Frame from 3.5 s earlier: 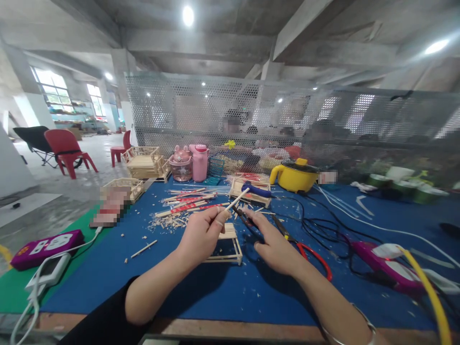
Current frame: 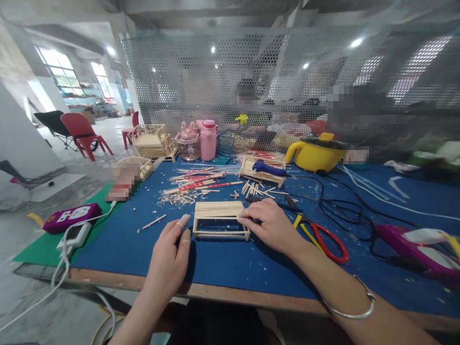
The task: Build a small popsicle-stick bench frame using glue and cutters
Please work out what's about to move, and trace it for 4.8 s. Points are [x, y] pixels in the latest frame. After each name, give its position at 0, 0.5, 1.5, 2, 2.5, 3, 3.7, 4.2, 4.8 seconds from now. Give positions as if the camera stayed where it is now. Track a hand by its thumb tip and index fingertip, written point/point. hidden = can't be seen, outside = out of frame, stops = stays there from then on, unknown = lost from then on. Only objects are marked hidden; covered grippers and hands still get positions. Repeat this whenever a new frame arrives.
thin wooden stick: [218, 218] [219, 219] [220, 217] [220, 217] [222, 217] [216, 218] [229, 216] [231, 217] [206, 175]
left hand: [185, 227]/[189, 216] [198, 228]/[199, 217] [198, 229]/[185, 205] [198, 231]/[193, 207] [217, 244]/[205, 219] [208, 240]/[197, 213] [242, 251]/[224, 214] [222, 221]/[218, 227] [205, 176]/[200, 187]
right hand: [240, 219]/[240, 222] [239, 220]/[244, 219] [248, 216]/[251, 218] [244, 218]/[247, 222] [247, 218]/[236, 204] [235, 240]/[225, 216] [255, 220]/[246, 189] [276, 173]/[273, 163] [257, 173]/[264, 164]

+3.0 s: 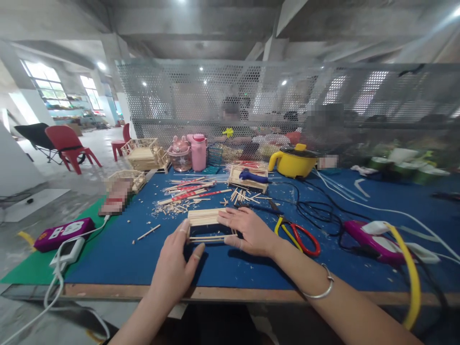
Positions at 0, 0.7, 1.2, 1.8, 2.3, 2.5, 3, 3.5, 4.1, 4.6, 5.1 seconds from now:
blue hot glue gun: [252, 176] [252, 176] [252, 176] [250, 175] [247, 175] [252, 171] [257, 197] [257, 212] [254, 214] [256, 217] [261, 216]
thin wooden stick: [206, 222] [218, 220] [220, 221] [196, 184] [199, 200] stops
left hand: [200, 243]/[189, 219] [230, 250]/[213, 218] [212, 225]/[209, 230] [195, 185]/[192, 195] [202, 205]/[189, 212] [201, 206]/[190, 213] [201, 208]/[192, 215] [201, 208]/[190, 214] [202, 209]/[189, 214] [202, 209]/[190, 214] [200, 204]/[193, 213]
right hand: [224, 241]/[215, 220] [239, 221]/[232, 195] [257, 180]/[254, 171] [243, 180]/[249, 172] [241, 183]/[249, 177] [244, 177]/[251, 176] [261, 199]/[265, 211] [259, 216]/[264, 230] [257, 218]/[258, 220] [256, 223]/[264, 226] [261, 225]/[257, 214]

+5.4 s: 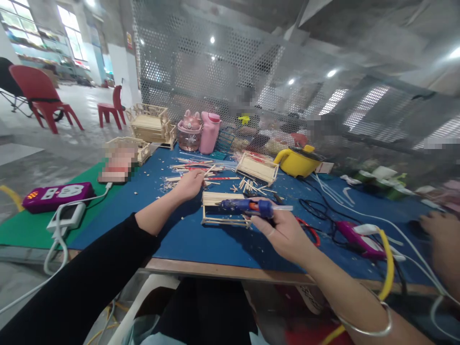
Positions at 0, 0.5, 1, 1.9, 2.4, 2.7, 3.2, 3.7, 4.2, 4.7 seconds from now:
blue hot glue gun: [251, 207] [237, 206] [236, 206] [287, 172] [256, 164] [264, 168] stops
thin wooden stick: [206, 172] [208, 175] [208, 177] [208, 168] [212, 168] [224, 178] [243, 201] [229, 207] stops
left hand: [203, 174]/[206, 183] [204, 177]/[205, 186] [204, 178]/[205, 188] [204, 173]/[210, 174] [206, 173]/[210, 166] [214, 177]/[220, 168] [232, 198]/[240, 187] [215, 220]/[206, 202] [215, 221]/[205, 205] [217, 224]/[205, 207]
right hand: [252, 216]/[243, 207] [236, 214]/[229, 207] [235, 214]/[229, 207] [285, 178]/[289, 171] [256, 167]/[254, 160] [253, 181]/[246, 172] [255, 205]/[253, 207] [250, 209]/[250, 214] [248, 209]/[249, 213] [252, 207]/[250, 208]

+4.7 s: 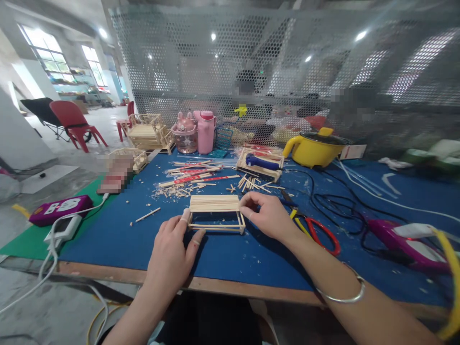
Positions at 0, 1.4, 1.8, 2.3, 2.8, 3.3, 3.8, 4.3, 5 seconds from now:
left hand: [201, 230]/[192, 212] [227, 235]/[215, 208] [218, 235]/[198, 203] [198, 228]/[189, 208] [181, 224]/[173, 202] [178, 225]/[175, 210] [198, 231]/[179, 202] [249, 248]/[224, 201] [181, 173]/[179, 168]
right hand: [245, 209]/[242, 211] [251, 193]/[248, 191] [248, 199]/[248, 203] [239, 212]/[243, 220] [241, 204]/[254, 220] [247, 196]/[251, 209] [250, 201]/[248, 209] [257, 197]/[249, 200] [256, 194]/[253, 201]

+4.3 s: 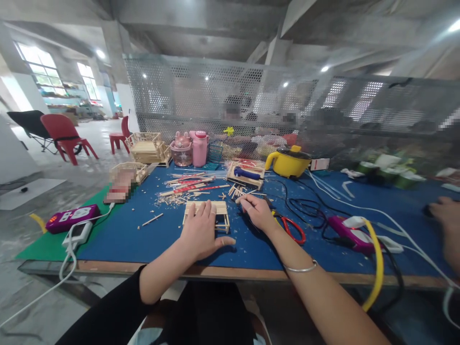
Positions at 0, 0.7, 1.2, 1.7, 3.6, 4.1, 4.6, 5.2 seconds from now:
thin wooden stick: hidden hidden hidden [217, 172] [215, 157] [203, 186] [206, 191] [209, 215]
red and clear plastic stick wrapper: hidden hidden [188, 180] [207, 177] [141, 173] [151, 195] stops
left hand: [236, 239]/[216, 205] [180, 183]/[178, 179] [179, 184]/[184, 172] [202, 186]/[205, 182] [158, 186]/[146, 177] [186, 183]/[188, 181] [185, 188]/[186, 187] [185, 224]/[185, 211]
right hand: [242, 201]/[237, 204] [241, 198]/[240, 204] [238, 199]/[237, 200] [237, 154]/[232, 148] [230, 175]/[228, 181] [220, 190]/[217, 192] [229, 194]/[226, 192] [235, 215]/[233, 217]

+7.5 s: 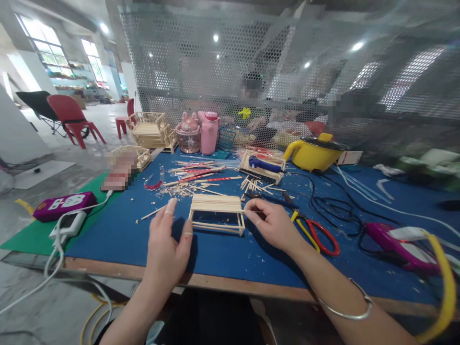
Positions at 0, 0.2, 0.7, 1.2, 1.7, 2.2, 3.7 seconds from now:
blue-handled cutters: hidden hidden hidden [262, 199] [257, 141] [270, 161] [240, 181]
thin wooden stick: [219, 212] [241, 211] [248, 204] [222, 167] [229, 163] [256, 192] [227, 162]
left hand: [189, 222]/[180, 198] [237, 213]/[236, 208] [245, 206]/[242, 218] [218, 171]/[217, 179] [220, 169]/[222, 180] [251, 192]/[245, 206] [221, 168]/[214, 160]
right hand: [247, 210]/[246, 216] [248, 213]/[245, 214] [254, 211]/[250, 211] [260, 211]/[268, 218] [270, 160]/[273, 167] [248, 198]/[239, 191] [257, 204]/[240, 175]

